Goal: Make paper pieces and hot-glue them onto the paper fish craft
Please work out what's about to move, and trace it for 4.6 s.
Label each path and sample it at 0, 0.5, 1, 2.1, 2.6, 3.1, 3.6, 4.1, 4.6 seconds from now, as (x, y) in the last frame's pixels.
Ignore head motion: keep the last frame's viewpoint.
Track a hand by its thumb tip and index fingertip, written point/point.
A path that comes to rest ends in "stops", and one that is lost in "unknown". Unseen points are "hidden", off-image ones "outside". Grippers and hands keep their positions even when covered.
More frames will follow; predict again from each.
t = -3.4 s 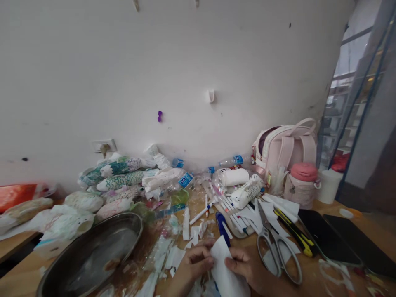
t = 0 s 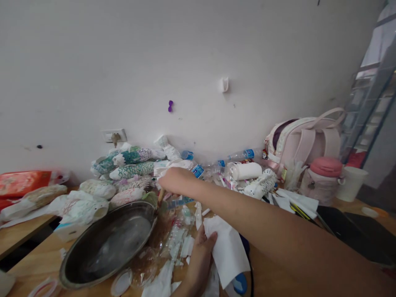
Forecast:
white tissue paper sheet: (226, 249) (226, 246) (214, 233) (215, 236) (219, 236) (224, 236) (234, 264) (235, 265) (235, 268)
wooden-handled brush: (161, 196) (168, 198) (217, 188) (210, 172) (143, 235) (137, 251) stops
left hand: (220, 230)/(215, 219) (221, 235)/(215, 221) (212, 227)/(207, 220) (212, 229)/(206, 220) unknown
right hand: (162, 184)/(167, 193) (168, 188)/(177, 197) (228, 170)/(239, 177) (222, 160)/(229, 173) (150, 235)/(153, 241) (222, 294)/outside (244, 249)/(245, 258) (242, 249)/(237, 257) (241, 247)/(233, 243)

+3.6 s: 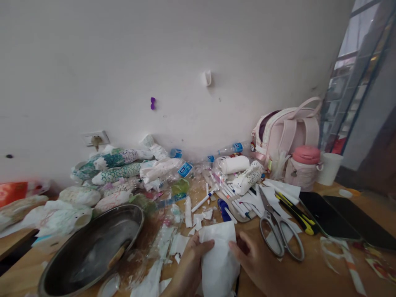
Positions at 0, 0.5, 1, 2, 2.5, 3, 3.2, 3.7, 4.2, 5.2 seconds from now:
left hand: (217, 241)/(214, 231) (219, 240)/(217, 235) (218, 239)/(217, 236) (216, 237)/(217, 234) (216, 236)/(215, 239) (217, 237)/(216, 238) (217, 238)/(216, 239) (220, 240)/(218, 241) (217, 236)/(218, 232) (218, 240)/(208, 241)
right hand: (228, 240)/(231, 248) (226, 241)/(224, 248) (225, 239)/(219, 236) (224, 234)/(225, 237) (226, 237)/(223, 236) (224, 234)/(225, 238) (223, 236)/(226, 239) (223, 238)/(231, 243) (226, 231)/(233, 237) (225, 237)/(232, 242)

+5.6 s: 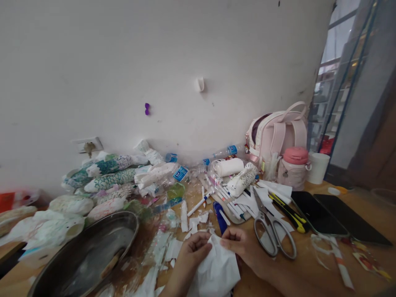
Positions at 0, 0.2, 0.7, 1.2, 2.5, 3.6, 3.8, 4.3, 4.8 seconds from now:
white tissue paper sheet: (218, 266) (219, 267) (219, 269) (223, 271) (219, 269) (227, 271) (230, 273) (229, 270) (226, 271)
left hand: (214, 244)/(212, 239) (215, 245)/(213, 241) (216, 245)/(214, 244) (219, 249)/(218, 251) (211, 243)/(213, 242) (222, 252)/(219, 262) (225, 256)/(222, 266) (221, 253)/(219, 264) (226, 257)/(229, 266)
right hand: (218, 240)/(221, 243) (218, 242)/(215, 240) (220, 241)/(218, 242) (218, 242)/(221, 246) (222, 243)/(216, 245) (219, 244)/(228, 252) (220, 243)/(229, 254) (220, 252)/(221, 252) (221, 250)/(228, 251)

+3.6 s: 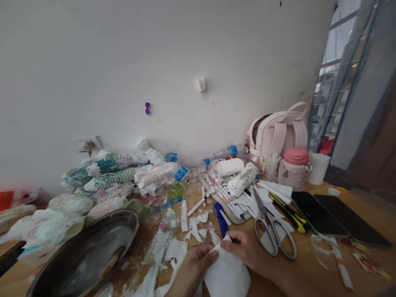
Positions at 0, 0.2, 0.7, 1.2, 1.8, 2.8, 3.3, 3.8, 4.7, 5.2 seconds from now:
white tissue paper sheet: (227, 271) (231, 273) (229, 270) (227, 271) (229, 257) (225, 254) (225, 261) (215, 247) (217, 260) (212, 250)
left hand: (222, 252)/(219, 262) (225, 256)/(222, 265) (221, 253)/(220, 264) (227, 257)/(229, 266) (220, 264)/(224, 254) (224, 251)/(225, 261) (217, 267)/(225, 243) (218, 243)/(218, 254) (227, 270)/(224, 261) (217, 243)/(215, 255)
right hand: (220, 244)/(228, 252) (220, 243)/(230, 254) (220, 251)/(222, 252) (221, 250)/(228, 251) (227, 231)/(227, 237) (222, 242)/(231, 245) (220, 242)/(229, 246) (221, 238)/(226, 248) (216, 247)/(224, 258) (222, 236)/(224, 252)

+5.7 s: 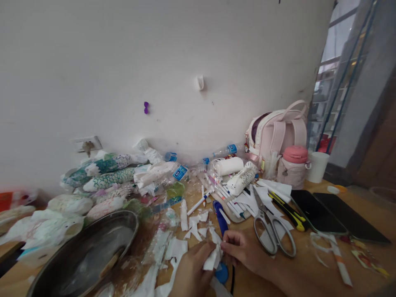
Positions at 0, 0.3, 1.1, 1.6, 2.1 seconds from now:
white tissue paper sheet: (213, 253) (214, 257) (221, 276) (216, 263) (215, 262)
left hand: (211, 264)/(221, 255) (210, 265)/(220, 254) (226, 263)/(222, 272) (217, 246)/(212, 249) (215, 245)/(203, 248)
right hand: (218, 244)/(225, 250) (217, 242)/(225, 255) (221, 250)/(231, 264) (268, 224)/(273, 230) (264, 225)/(271, 232)

